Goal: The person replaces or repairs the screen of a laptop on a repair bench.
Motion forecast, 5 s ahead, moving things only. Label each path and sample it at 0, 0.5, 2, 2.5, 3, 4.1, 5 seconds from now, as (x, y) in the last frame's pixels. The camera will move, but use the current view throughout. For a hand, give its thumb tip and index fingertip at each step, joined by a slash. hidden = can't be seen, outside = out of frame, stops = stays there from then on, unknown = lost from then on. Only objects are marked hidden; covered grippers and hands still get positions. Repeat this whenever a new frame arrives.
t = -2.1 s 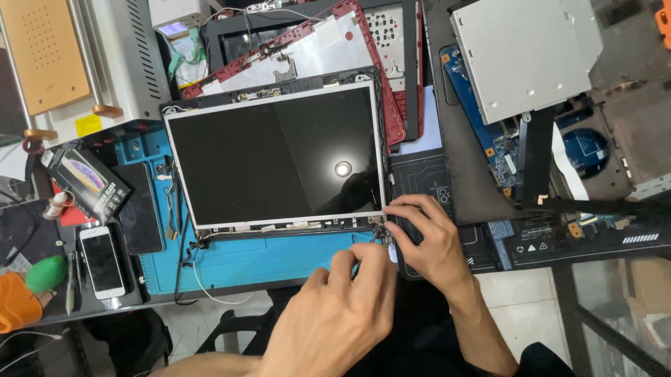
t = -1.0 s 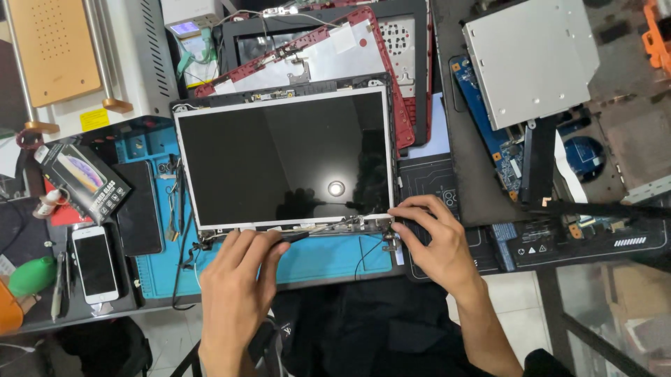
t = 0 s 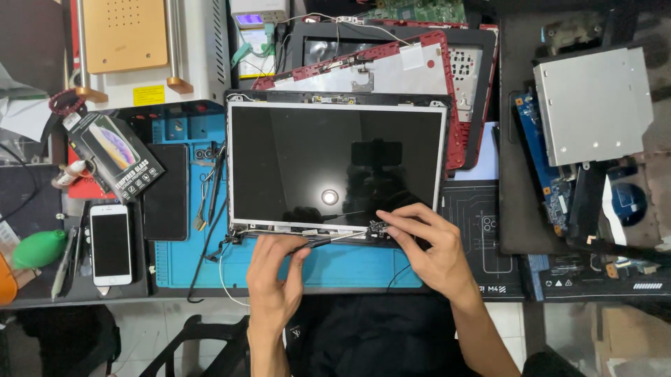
black-handled precision screwdriver: (331, 240) (332, 231) (337, 215) stops
left hand: (305, 248)/(301, 241) (309, 239)/(308, 229) (317, 224)/(318, 210) (317, 223)/(318, 209) (321, 226)/(321, 212) (324, 228)/(323, 213) (318, 229)/(317, 214)
right hand: (391, 229)/(383, 211) (386, 223)/(383, 208) (383, 213)/(381, 199) (382, 212)/(382, 200) (382, 213)/(383, 200) stops

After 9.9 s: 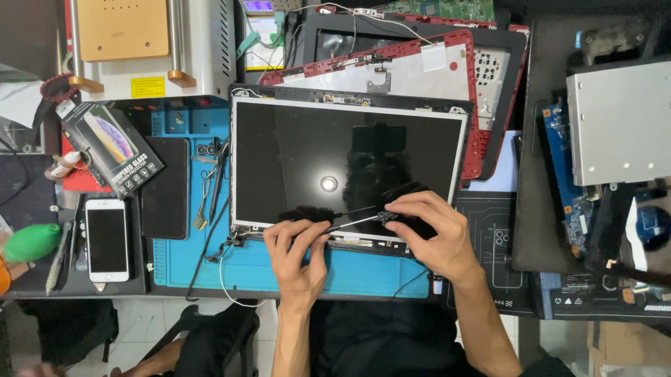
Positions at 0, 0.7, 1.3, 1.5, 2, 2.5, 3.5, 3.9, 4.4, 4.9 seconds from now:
right hand: (389, 224)/(392, 206) (392, 223)/(391, 213) (393, 224)/(392, 213) (394, 223)/(392, 216) (393, 224)/(393, 208) (391, 227)/(394, 209) (395, 226)/(395, 217) (406, 219)/(406, 212) (389, 227)/(393, 214) (394, 223)/(395, 216)

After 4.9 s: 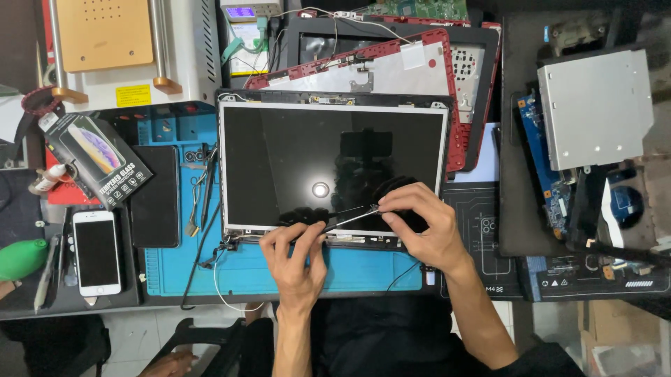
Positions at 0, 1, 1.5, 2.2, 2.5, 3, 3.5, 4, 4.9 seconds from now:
black-handled precision screwdriver: (338, 224) (349, 230) (362, 226) (422, 254) (421, 257) (420, 260) (424, 253) (416, 253) (273, 209)
laptop screen in black lid: (332, 169) (332, 169) (332, 169) (332, 169) (332, 169) (332, 169) (342, 172) (347, 173) (341, 185)
left hand: (321, 235)/(321, 225) (324, 242)/(323, 229) (332, 241)/(334, 220) (404, 277)/(404, 259) (404, 280)/(402, 260) (404, 284)/(400, 265) (392, 283)/(412, 250) (397, 274)/(398, 252) (252, 230)/(249, 228)
right hand: (386, 215)/(386, 207) (412, 214)/(427, 210) (424, 211)/(428, 201) (439, 233)/(434, 216) (432, 242)/(431, 228) (430, 244)/(436, 233) (427, 242)/(434, 232) (428, 242)/(434, 230) (430, 238)/(443, 191)

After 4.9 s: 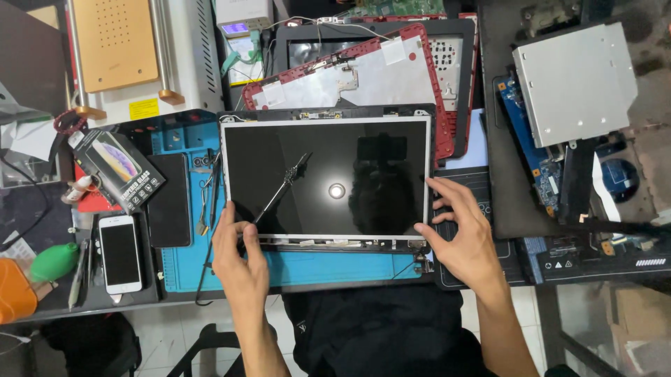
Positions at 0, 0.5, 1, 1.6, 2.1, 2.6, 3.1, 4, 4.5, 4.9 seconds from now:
black-handled precision screwdriver: (268, 205) (269, 196) (274, 185) (387, 236) (410, 233) (428, 234) (424, 236) (431, 250) hidden hidden
laptop screen in black lid: (326, 178) (327, 159) (323, 149) stops
left hand: (249, 225)/(247, 223) (248, 213)/(251, 219) (251, 203)/(253, 208) (376, 251)/(361, 246) (386, 261)/(389, 251) (425, 276)/(424, 262) (401, 268)/(398, 255) (428, 271)/(417, 255) (442, 269)/(441, 245) (430, 275)/(422, 263)
right hand: (418, 227)/(426, 179) (423, 204)/(438, 173) (423, 192)/(441, 165) (424, 188)/(439, 168) stops

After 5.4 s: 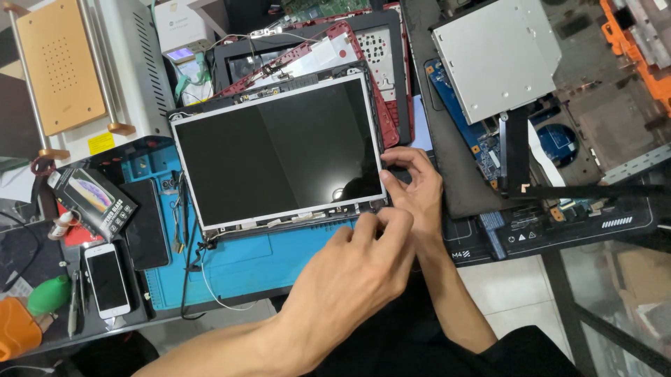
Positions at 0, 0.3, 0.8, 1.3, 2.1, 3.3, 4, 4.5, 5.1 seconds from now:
black-handled precision screwdriver: hidden hidden hidden hidden (303, 213) (311, 230) (335, 226) (343, 223) (348, 227)
left hand: (377, 253)/(379, 236) (375, 249)/(373, 234) (360, 248)/(354, 236) (368, 249)/(369, 228) (281, 227)/(276, 218) (292, 243)/(288, 237) (318, 246)/(310, 236) (329, 246)/(321, 239) (330, 257)/(327, 244)
right hand: (381, 175)/(385, 158) (379, 175)/(385, 156) (380, 174)/(385, 155) (380, 173)/(385, 154) (384, 178)/(384, 160) (386, 232)/(381, 209) stops

